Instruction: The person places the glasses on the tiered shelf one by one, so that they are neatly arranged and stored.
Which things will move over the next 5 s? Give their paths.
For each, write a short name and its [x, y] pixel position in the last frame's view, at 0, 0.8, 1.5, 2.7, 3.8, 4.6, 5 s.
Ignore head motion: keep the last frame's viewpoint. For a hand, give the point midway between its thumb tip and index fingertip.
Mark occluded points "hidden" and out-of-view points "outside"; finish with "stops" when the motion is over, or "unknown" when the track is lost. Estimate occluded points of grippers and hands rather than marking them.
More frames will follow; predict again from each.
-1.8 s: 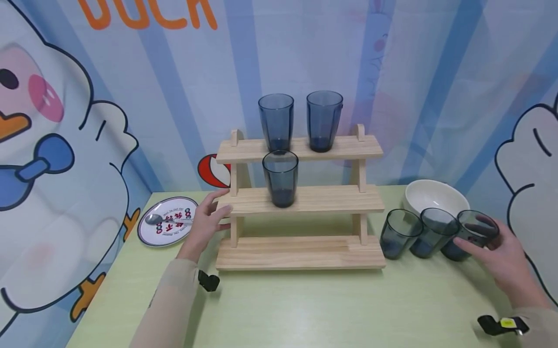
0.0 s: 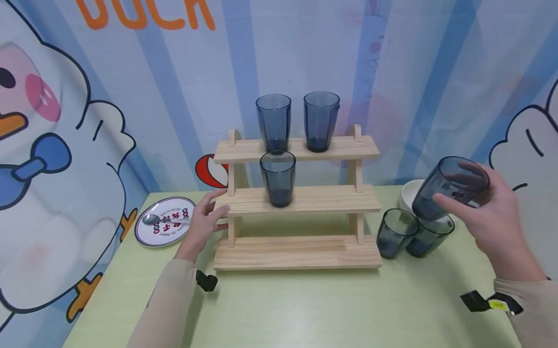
dark blue-gray glass tumbler: [449, 188] [360, 179] [331, 181] [323, 176] stops
right hand: [433, 179] [349, 170] [321, 171] [316, 166] [322, 171] [372, 178] [397, 186]

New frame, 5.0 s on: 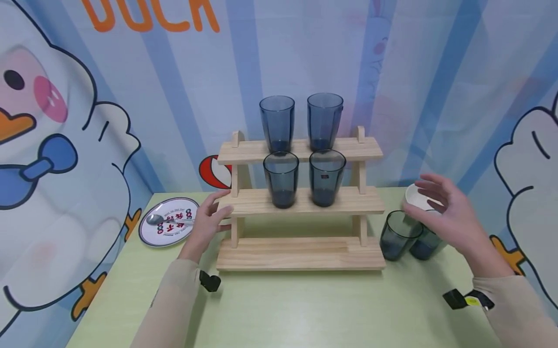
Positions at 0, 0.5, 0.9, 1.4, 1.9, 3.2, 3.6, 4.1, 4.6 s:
dark blue-gray glass tumbler: [431, 238] [431, 238] [431, 238] [433, 235] [436, 236] [459, 223] [431, 213] [371, 219] [328, 225]
right hand: [401, 188] [423, 203] [420, 217] [419, 220] [423, 219] [446, 208] [420, 201] [361, 205] [320, 211]

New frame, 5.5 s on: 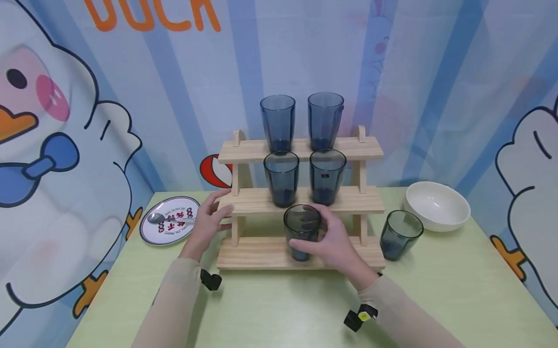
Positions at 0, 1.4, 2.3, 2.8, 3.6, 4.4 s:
dark blue-gray glass tumbler: [302, 231] [287, 232] stops
right hand: [295, 219] [281, 222] [289, 226] [324, 226] [380, 220] [389, 220]

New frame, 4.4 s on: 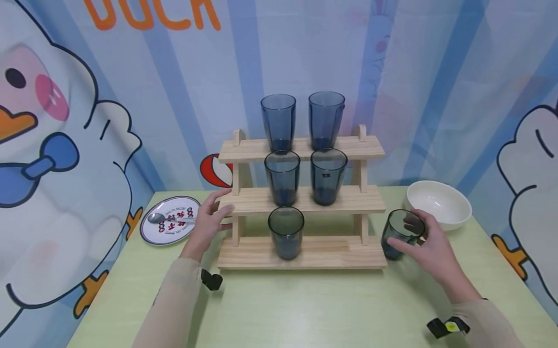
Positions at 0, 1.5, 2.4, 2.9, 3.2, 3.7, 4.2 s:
dark blue-gray glass tumbler: [401, 234] [409, 234] [387, 230] [363, 232] [352, 233] [340, 233] [332, 233]
right hand: [390, 219] [397, 218] [374, 216] [351, 219] [341, 220] [329, 220] [322, 220]

